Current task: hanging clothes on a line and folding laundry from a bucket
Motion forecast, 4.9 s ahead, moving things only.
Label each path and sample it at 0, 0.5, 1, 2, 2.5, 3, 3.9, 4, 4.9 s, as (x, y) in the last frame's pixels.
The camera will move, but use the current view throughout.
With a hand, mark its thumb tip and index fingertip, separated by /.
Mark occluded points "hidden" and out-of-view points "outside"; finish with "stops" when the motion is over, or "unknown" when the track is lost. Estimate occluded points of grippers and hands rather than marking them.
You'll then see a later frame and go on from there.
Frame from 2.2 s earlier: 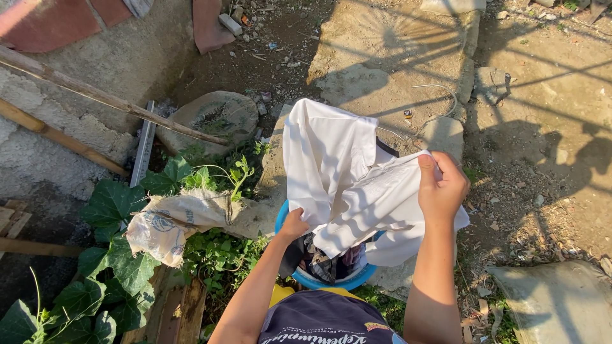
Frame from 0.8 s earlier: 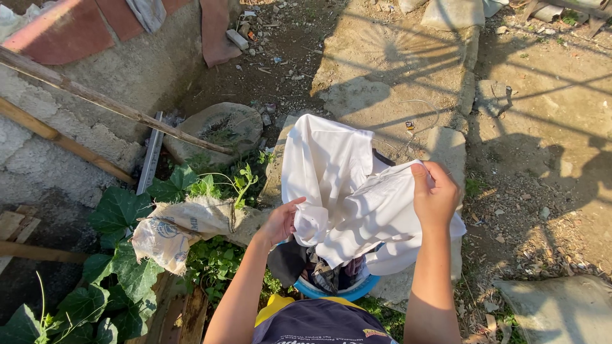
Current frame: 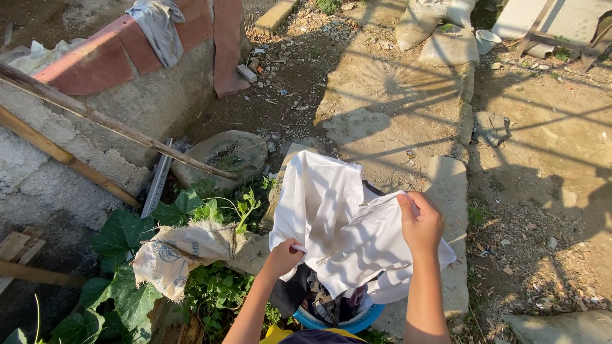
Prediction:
white long-sleeved shirt: (349, 227) (351, 231) (349, 232) (352, 243) (347, 244) (334, 235) (302, 228) (281, 224) outside
wire hanger: (384, 189) (383, 195) (379, 196) (356, 210) (355, 208) (353, 210) (310, 196) (278, 186) outside
left hand: (303, 252)/(303, 249) (293, 252)/(290, 237) (245, 237)/(237, 228) (314, 196)/(306, 169) (309, 218)/(308, 202) (301, 190)/(299, 188) (257, 183)/(261, 174) (220, 178)/(217, 172) outside
right hand: (400, 195)/(407, 194) (400, 198)/(407, 198) (397, 198)/(404, 198) (382, 207)/(387, 202) (388, 207)/(392, 201) (391, 208)/(396, 199) (384, 214)/(392, 205) (367, 202)/(378, 206) (99, 305)/(104, 289)

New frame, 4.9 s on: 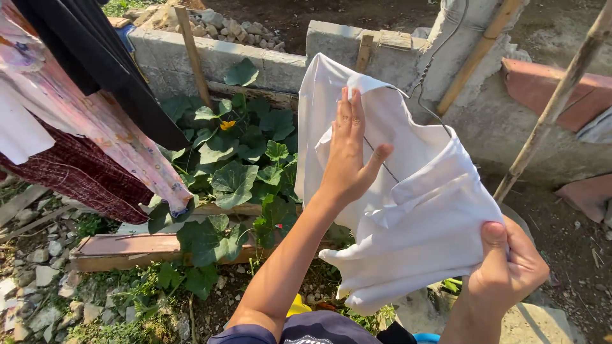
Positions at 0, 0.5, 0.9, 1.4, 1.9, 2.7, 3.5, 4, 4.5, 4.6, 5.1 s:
white long-sleeved shirt: (397, 191) (276, 170) (176, 214) (29, 262) outside outside outside outside outside outside outside
wire hanger: (411, 134) (290, 107) (153, 153) (3, 194) outside outside hidden hidden hidden hidden hidden
left hand: (393, 146)/(354, 93) (270, 133)/(211, 91) (136, 183)/(52, 160) outside outside outside outside outside outside outside outside
right hand: (490, 225)/(486, 216) (388, 185)/(379, 189) (271, 187)/(269, 179) (130, 207)/(145, 203) outside/(18, 215) outside outside outside unknown

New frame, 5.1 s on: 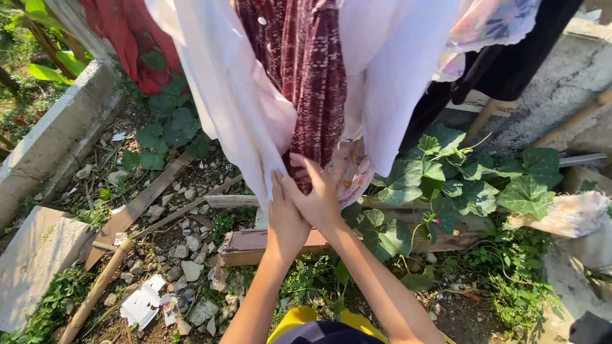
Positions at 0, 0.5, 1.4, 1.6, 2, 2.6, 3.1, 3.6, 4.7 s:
white long-sleeved shirt: (234, 91) (258, 209) stops
left hand: (313, 204)/(282, 171) (406, 271)/(402, 230) outside outside outside outside outside outside outside
right hand: (290, 176)/(299, 153) (407, 246)/(417, 231) outside outside outside outside outside outside unknown

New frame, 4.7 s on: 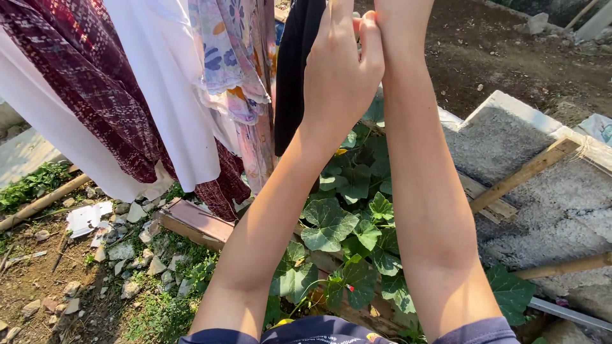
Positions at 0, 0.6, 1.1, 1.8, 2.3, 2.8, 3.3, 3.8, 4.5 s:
wire hanger: hidden hidden hidden (410, 116) (437, 264) outside outside outside outside
left hand: (370, 22)/outside (362, 24)/(345, 5) (390, 32)/(374, 4) (386, 170)/(392, 146) (394, 297)/(401, 271) outside outside outside outside

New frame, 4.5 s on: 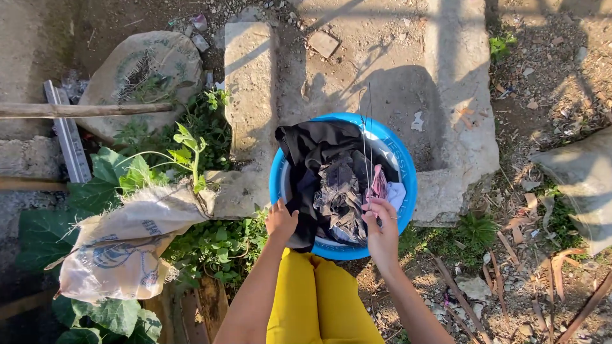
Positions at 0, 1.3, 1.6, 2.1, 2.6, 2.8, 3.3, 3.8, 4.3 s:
wire hanger: (368, 148) (338, 156) (337, 155) (349, 144) (365, 128) (365, 101) (371, 88) (342, 19) outside
small lavender-white shirt: hidden (314, 187) (313, 191) (322, 184) (339, 157) (355, 164) (359, 159) (375, 190) (379, 173)
black garment: (301, 220) (354, 223) stops
left hand: (296, 213)/(280, 199) (305, 198)/(303, 193) (313, 208)/(312, 199) (329, 198)/(327, 201) (334, 158)/(332, 164) (354, 160)/(351, 163) (381, 108)/(391, 127) (422, 87)/(433, 118) (381, 154)/(350, 131)
right hand: (367, 212)/(364, 209) (353, 201)/(349, 202) (351, 203)/(347, 204) (366, 202)/(363, 200) (374, 210)/(373, 204) (368, 207)/(368, 202) (376, 179)/(368, 160) (388, 175)/(375, 177) (471, 132)/(474, 136)

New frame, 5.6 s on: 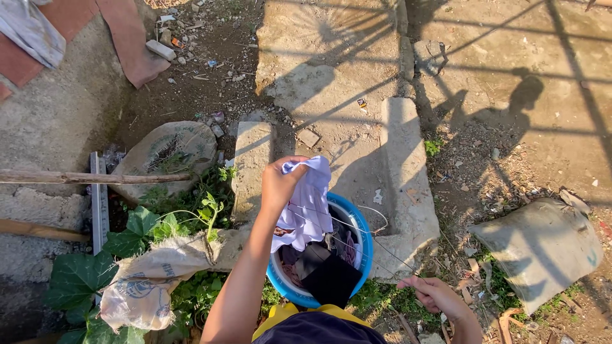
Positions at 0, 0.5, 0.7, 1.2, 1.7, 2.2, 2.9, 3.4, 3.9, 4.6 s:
wire hanger: (354, 234) (333, 214) (334, 218) (335, 226) (316, 214) (325, 207) (323, 198) (321, 198) (333, 213) (342, 203)
small lavender-white shirt: (304, 205) (297, 192) (298, 200) (281, 212) (302, 224) (310, 222) (328, 220) (326, 218) (328, 228) (342, 219)
left hand: (305, 166)/(305, 160) (332, 212)/(330, 201) (329, 206)/(333, 203) (325, 196)/(310, 202) (290, 201)/(281, 206) (298, 189)/(288, 194) (299, 190)/(294, 198) (292, 181)/(293, 189) (316, 201)/(322, 206) (346, 217)/(340, 201)
right hand: (412, 275)/(401, 286) (374, 248)/(368, 253) (382, 251)/(374, 255) (359, 231)/(359, 209) (378, 197)/(378, 185) (389, 199)/(384, 197) (388, 210)/(392, 201) (399, 206)/(396, 202) (401, 213)/(399, 208) (401, 212)/(405, 202)

